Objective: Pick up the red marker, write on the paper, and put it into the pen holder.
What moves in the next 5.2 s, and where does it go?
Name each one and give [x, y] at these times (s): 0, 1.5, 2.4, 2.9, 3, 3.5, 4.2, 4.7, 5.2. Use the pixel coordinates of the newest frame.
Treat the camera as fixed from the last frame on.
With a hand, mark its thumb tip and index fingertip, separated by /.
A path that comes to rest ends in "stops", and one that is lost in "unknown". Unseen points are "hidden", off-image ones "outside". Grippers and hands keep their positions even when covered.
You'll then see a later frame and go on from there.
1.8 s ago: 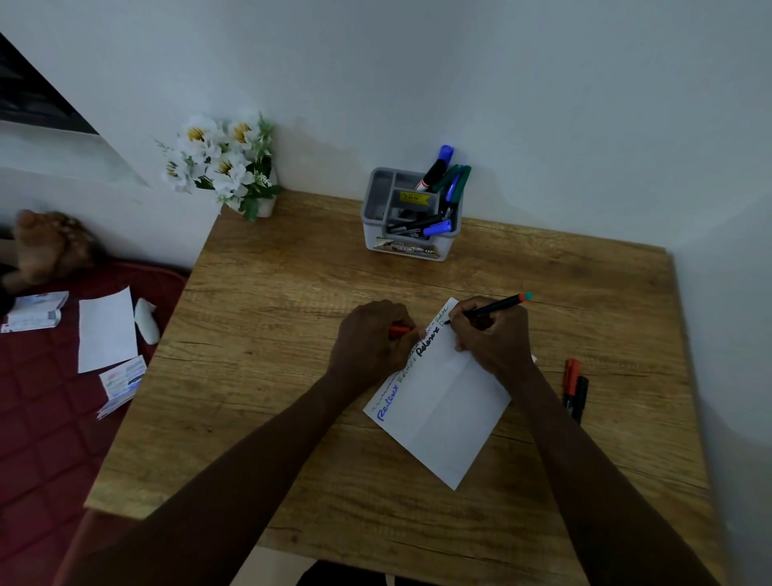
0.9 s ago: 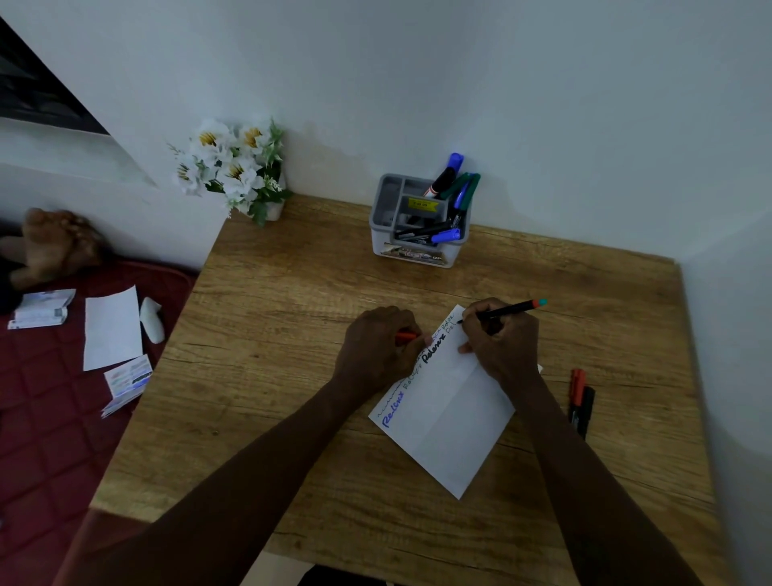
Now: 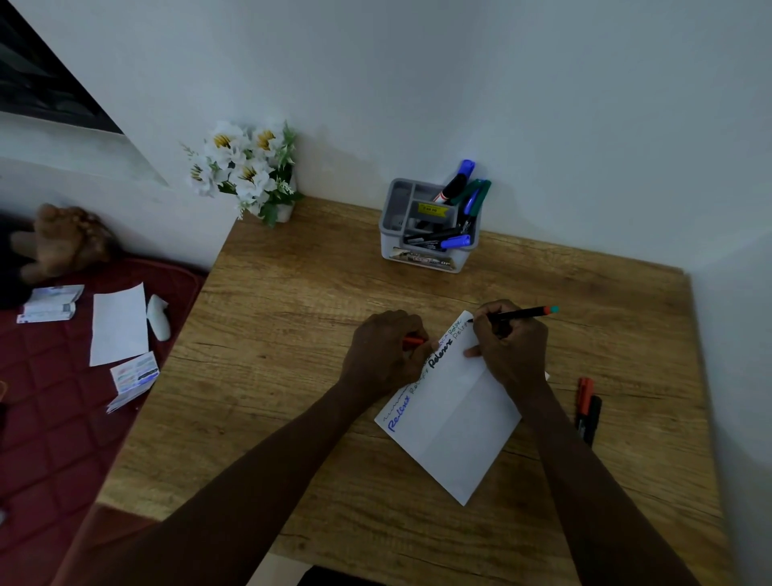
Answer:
red marker: [519, 314] [487, 318] [429, 297] [449, 206] [447, 187] [404, 173] [400, 183] [405, 191] [405, 191]
left hand: [438, 342]/[422, 341] [434, 320]/[436, 322] [429, 274]/[427, 266] [408, 313]/[402, 307] [420, 325]/[410, 315] [432, 350]/[417, 324] [430, 355]/[417, 325] [438, 360]/[426, 332] [462, 348]/[454, 332]
right hand: [481, 315]/[479, 319] [475, 314]/[476, 318] [429, 314]/[432, 313] [433, 219]/[468, 156] [434, 194]/[474, 125] [408, 170]/[408, 134] [394, 182]/[413, 179] [460, 202]/[466, 199] [548, 331]/[556, 334]

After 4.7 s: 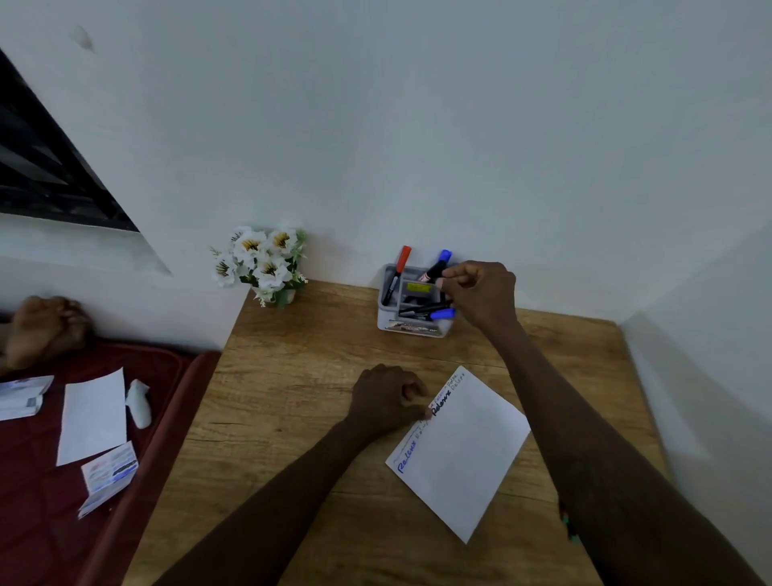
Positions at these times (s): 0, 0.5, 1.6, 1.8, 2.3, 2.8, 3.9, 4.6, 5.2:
red marker: [612, 509] [612, 509] [576, 483] [533, 476] [498, 461] [482, 504] [451, 505] [448, 497] [453, 492]
left hand: [437, 414]/[422, 390] [456, 401]/[447, 388] [480, 407]/[487, 378] [441, 387]/[446, 374] [428, 399]/[428, 409] [403, 434]/[385, 428] [400, 456]/[383, 432] stops
right hand: [442, 281]/[446, 279] [522, 379]/[529, 381] [481, 398]/[476, 399] [460, 383]/[463, 390] [450, 372]/[440, 411] [431, 437]/[425, 436] [414, 462]/[414, 454] [418, 454]/[416, 453] [419, 453]/[419, 451]

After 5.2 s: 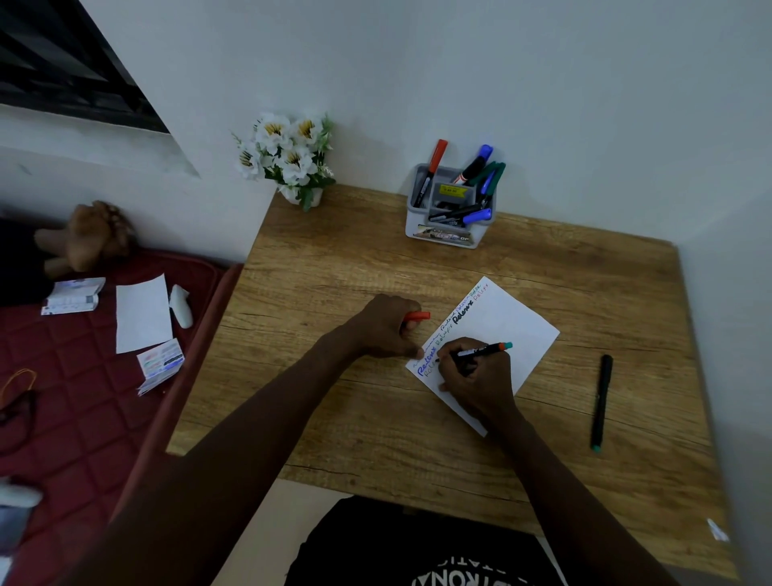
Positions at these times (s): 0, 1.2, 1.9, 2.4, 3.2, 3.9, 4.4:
red marker: [479, 352] [484, 345] [492, 310] [462, 309] [429, 292] [451, 184] [437, 163]
left hand: [422, 357]/[407, 331] [421, 357]/[408, 332] [433, 321]/[438, 317] [430, 311]/[436, 308] [428, 295]/[428, 284] [427, 305]/[426, 296] [442, 329]/[432, 302]
right hand: [442, 356]/[442, 354] [448, 348]/[450, 347] [487, 301]/[467, 308] [462, 305]/[461, 310] [432, 301]/[427, 295] [444, 192]/[478, 133] [447, 165]/[453, 130]

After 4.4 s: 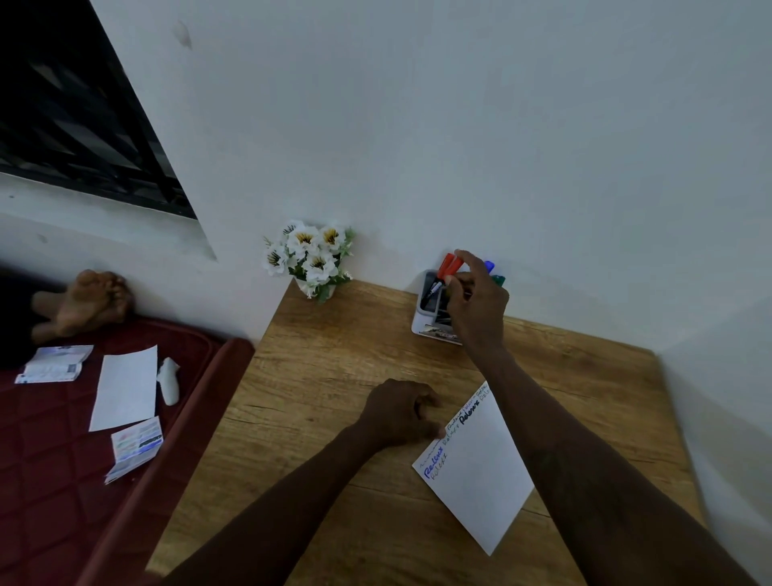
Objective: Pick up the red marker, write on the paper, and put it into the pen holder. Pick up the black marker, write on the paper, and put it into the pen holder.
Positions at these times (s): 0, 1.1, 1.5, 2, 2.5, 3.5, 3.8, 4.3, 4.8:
black marker: [638, 547] [638, 547] [638, 547] [684, 572] [651, 529] [542, 461] [549, 413] [534, 475] [522, 453]
left hand: [447, 432]/[436, 401] [448, 433]/[446, 409] [470, 415]/[468, 409] [531, 452]/[527, 444] [528, 436]/[529, 422] [411, 363]/[425, 373] [440, 419]/[422, 410] [445, 437]/[423, 414] [444, 436]/[420, 412]
right hand: [456, 279]/[462, 251] [524, 337]/[520, 329] [542, 396]/[537, 386] [593, 468]/[615, 482] [568, 435]/[557, 427] [487, 398]/[478, 387] [486, 406]/[475, 394] [462, 443]/[462, 436] [456, 443]/[462, 433]

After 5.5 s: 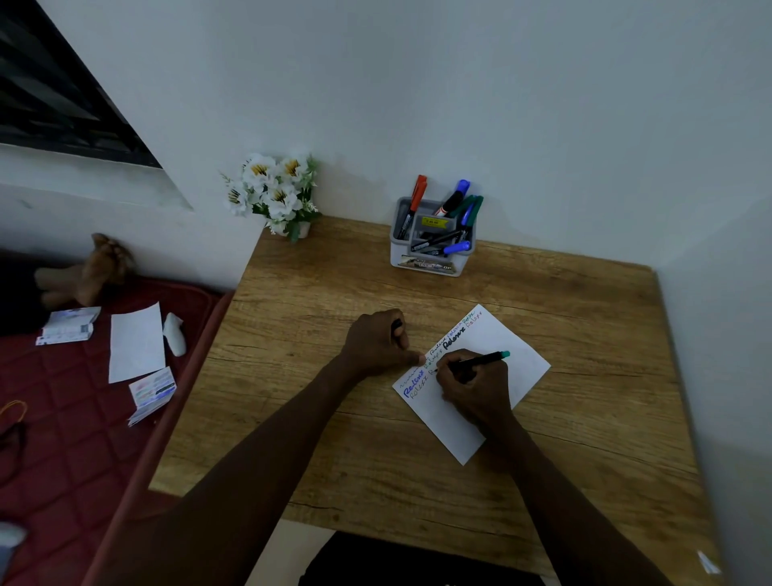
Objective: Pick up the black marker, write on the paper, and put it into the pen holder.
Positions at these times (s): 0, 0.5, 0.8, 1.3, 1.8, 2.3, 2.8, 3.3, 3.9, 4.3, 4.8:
black marker: [476, 360] [476, 361] [477, 358] [481, 357] [485, 353] [490, 349] [490, 341] [487, 322] [461, 314] [459, 310] [446, 309]
left hand: [423, 363]/[397, 341] [423, 362]/[396, 340] [423, 362]/[397, 339] [423, 362]/[397, 338] [423, 362]/[398, 338] [423, 362]/[397, 338] [419, 304]/[412, 324] [424, 294]/[426, 307] [422, 295]/[425, 305] [415, 288]/[418, 297] [420, 289]/[421, 298]
right hand: [440, 369]/[447, 358] [440, 366]/[446, 357] [441, 364]/[447, 357] [446, 361]/[450, 359] [449, 356]/[452, 356] [455, 350]/[457, 351] [455, 334]/[460, 337] [488, 315]/[472, 317] [475, 316]/[474, 317] [474, 311]/[477, 313] [453, 318]/[451, 313]

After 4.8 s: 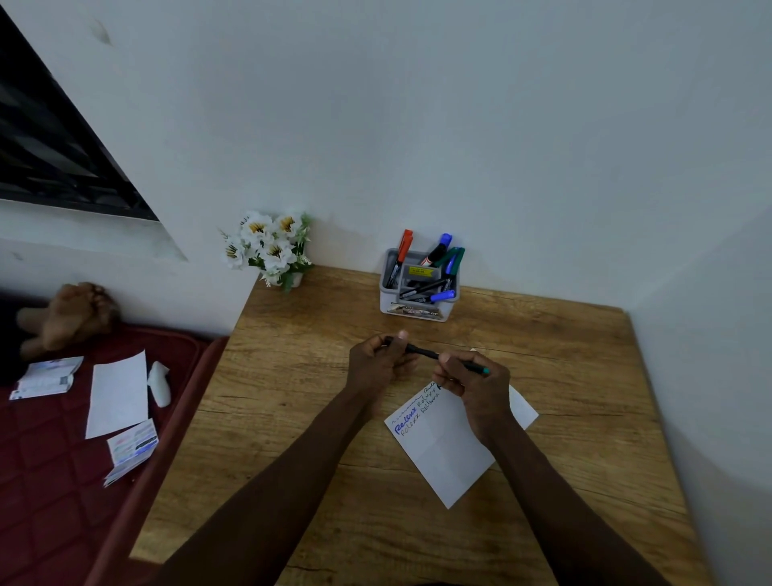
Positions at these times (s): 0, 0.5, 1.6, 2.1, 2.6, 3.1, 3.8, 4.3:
black marker: [434, 355] [418, 335] [395, 241] [397, 261] [404, 253] [401, 244] stops
blue-capped marker: [435, 297] [435, 297] [435, 297] [435, 297] [435, 297] [443, 293] [448, 264] [447, 257]
black marker: [425, 288] [425, 288] [425, 288] [425, 288] [425, 288] [431, 278] [418, 261] [420, 245]
left hand: [409, 336]/[410, 345] [406, 314]/[410, 321] [394, 241]/[390, 226] [400, 271]/[395, 266] [405, 270]/[401, 261] [433, 285]/[433, 291] [412, 249]/[415, 248] [413, 243]/[418, 242]
right hand: [441, 364]/[439, 359] [423, 342]/[419, 341] [435, 280]/[429, 266] [444, 280]/[439, 266] [435, 290]/[451, 278] [449, 299]/[450, 292] [460, 262]/[459, 258] [458, 257]/[456, 252]

